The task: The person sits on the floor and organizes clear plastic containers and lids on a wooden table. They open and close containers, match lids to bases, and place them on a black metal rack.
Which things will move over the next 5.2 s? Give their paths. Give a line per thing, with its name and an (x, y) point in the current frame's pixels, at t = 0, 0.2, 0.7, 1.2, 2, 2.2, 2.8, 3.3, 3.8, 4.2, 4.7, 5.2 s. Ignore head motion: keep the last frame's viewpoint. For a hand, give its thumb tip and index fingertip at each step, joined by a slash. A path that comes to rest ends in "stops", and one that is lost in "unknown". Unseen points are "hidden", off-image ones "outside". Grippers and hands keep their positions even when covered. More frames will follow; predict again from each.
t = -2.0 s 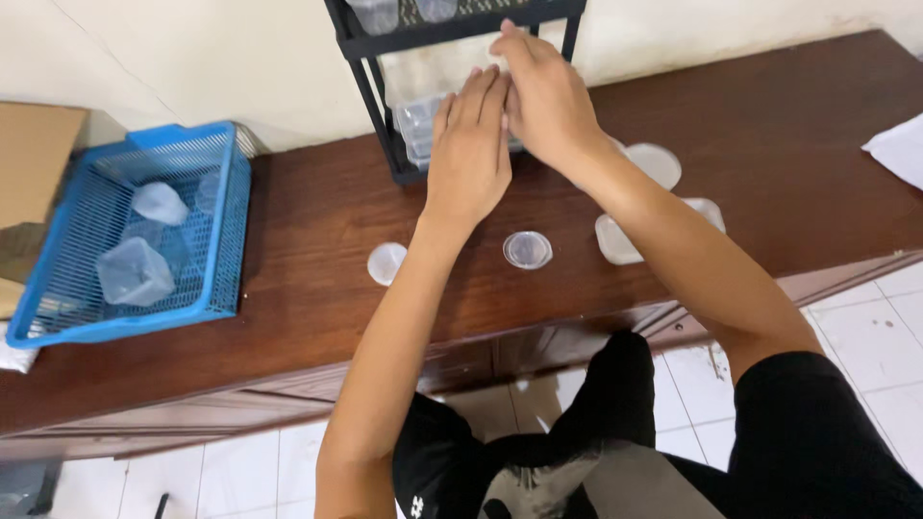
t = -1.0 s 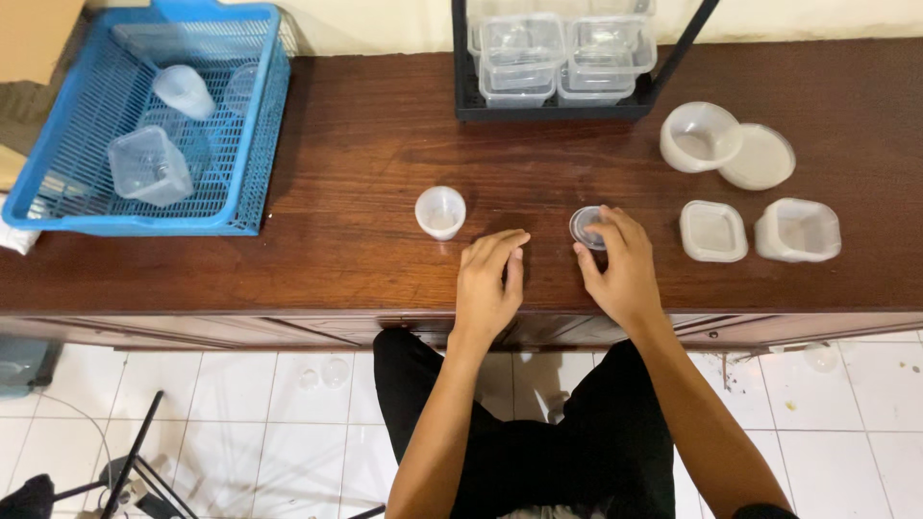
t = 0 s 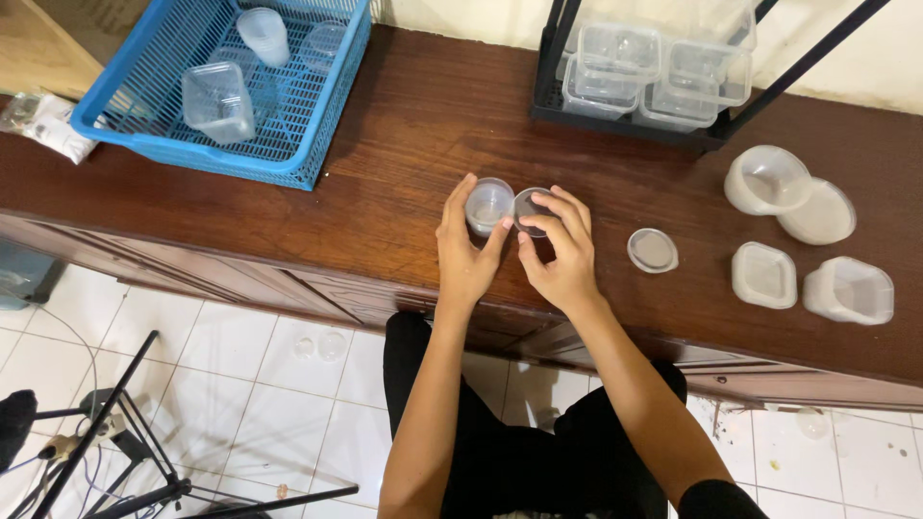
small clear plastic cup: (489, 205) (492, 199) (573, 247) (565, 256) (572, 264) stops
small round clear lid: (537, 212) (548, 210) (636, 266) (618, 284) (601, 259) (596, 260) stops
left hand: (509, 218)/(473, 176) (521, 215)/(481, 170) (604, 266)/(576, 216) (590, 275)/(555, 220) (594, 290)/(567, 226) (596, 294)/(576, 228) (593, 287)/(569, 230) (584, 277)/(565, 226) (574, 270)/(568, 228) (556, 256)/(562, 242) (565, 256)/(569, 233) (563, 253)/(568, 235)
right hand: (523, 235)/(526, 222) (533, 234)/(536, 222) (614, 289)/(628, 272) (602, 307)/(612, 288) (616, 245)/(607, 236) (610, 248)/(604, 238) (597, 248)/(596, 243) stops

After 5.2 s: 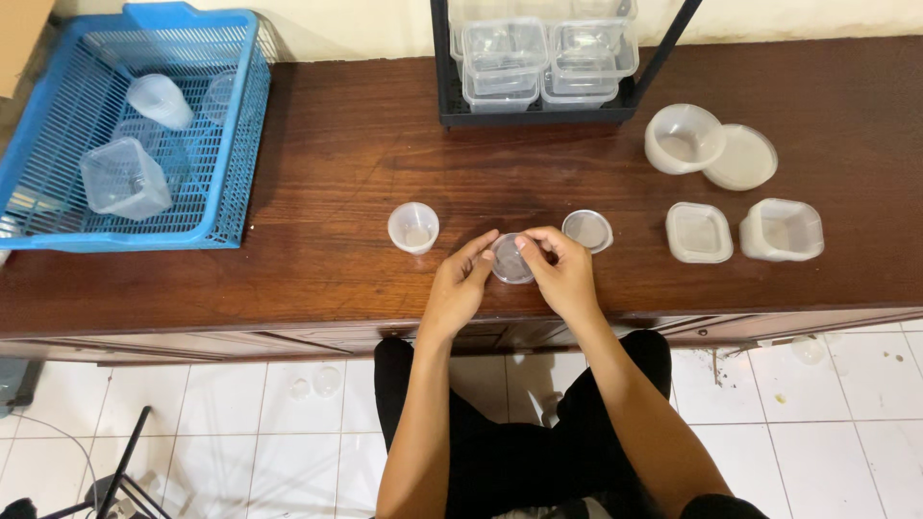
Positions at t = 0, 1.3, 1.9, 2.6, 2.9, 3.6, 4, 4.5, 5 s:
left hand: (492, 252)/(496, 233) (516, 266)/(507, 232) (522, 271)/(513, 228) (532, 276)/(512, 227) (530, 276)/(509, 228) (504, 273)/(482, 236) (485, 260)/(485, 239) (493, 262)/(497, 238) (510, 279)/(498, 242)

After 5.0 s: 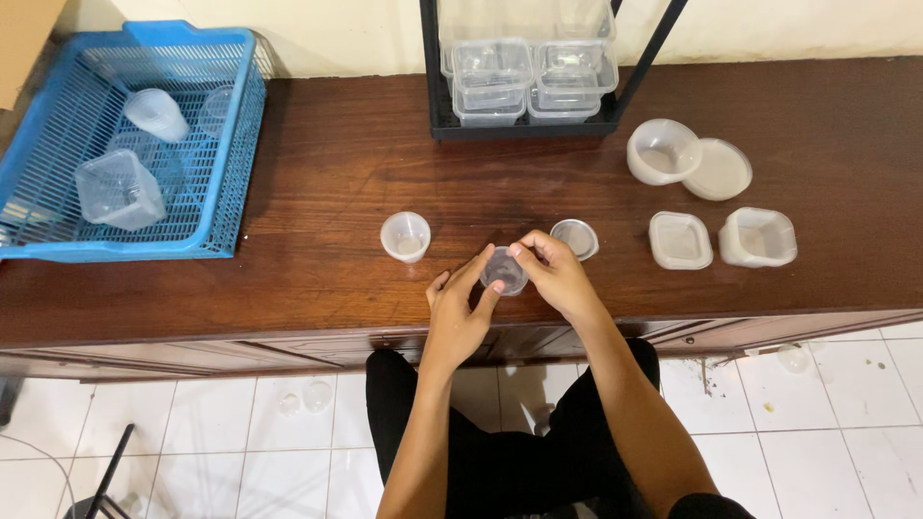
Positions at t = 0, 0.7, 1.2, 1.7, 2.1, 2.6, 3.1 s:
left hand: (502, 283)/(490, 248) (500, 285)/(493, 246) (506, 292)/(496, 254) (513, 297)/(499, 262) stops
right hand: (513, 249)/(513, 258) (513, 253)/(508, 249) (515, 281)/(501, 246) (516, 289)/(502, 247) (516, 294)/(500, 249) (518, 298)/(501, 250) (516, 316)/(504, 245)

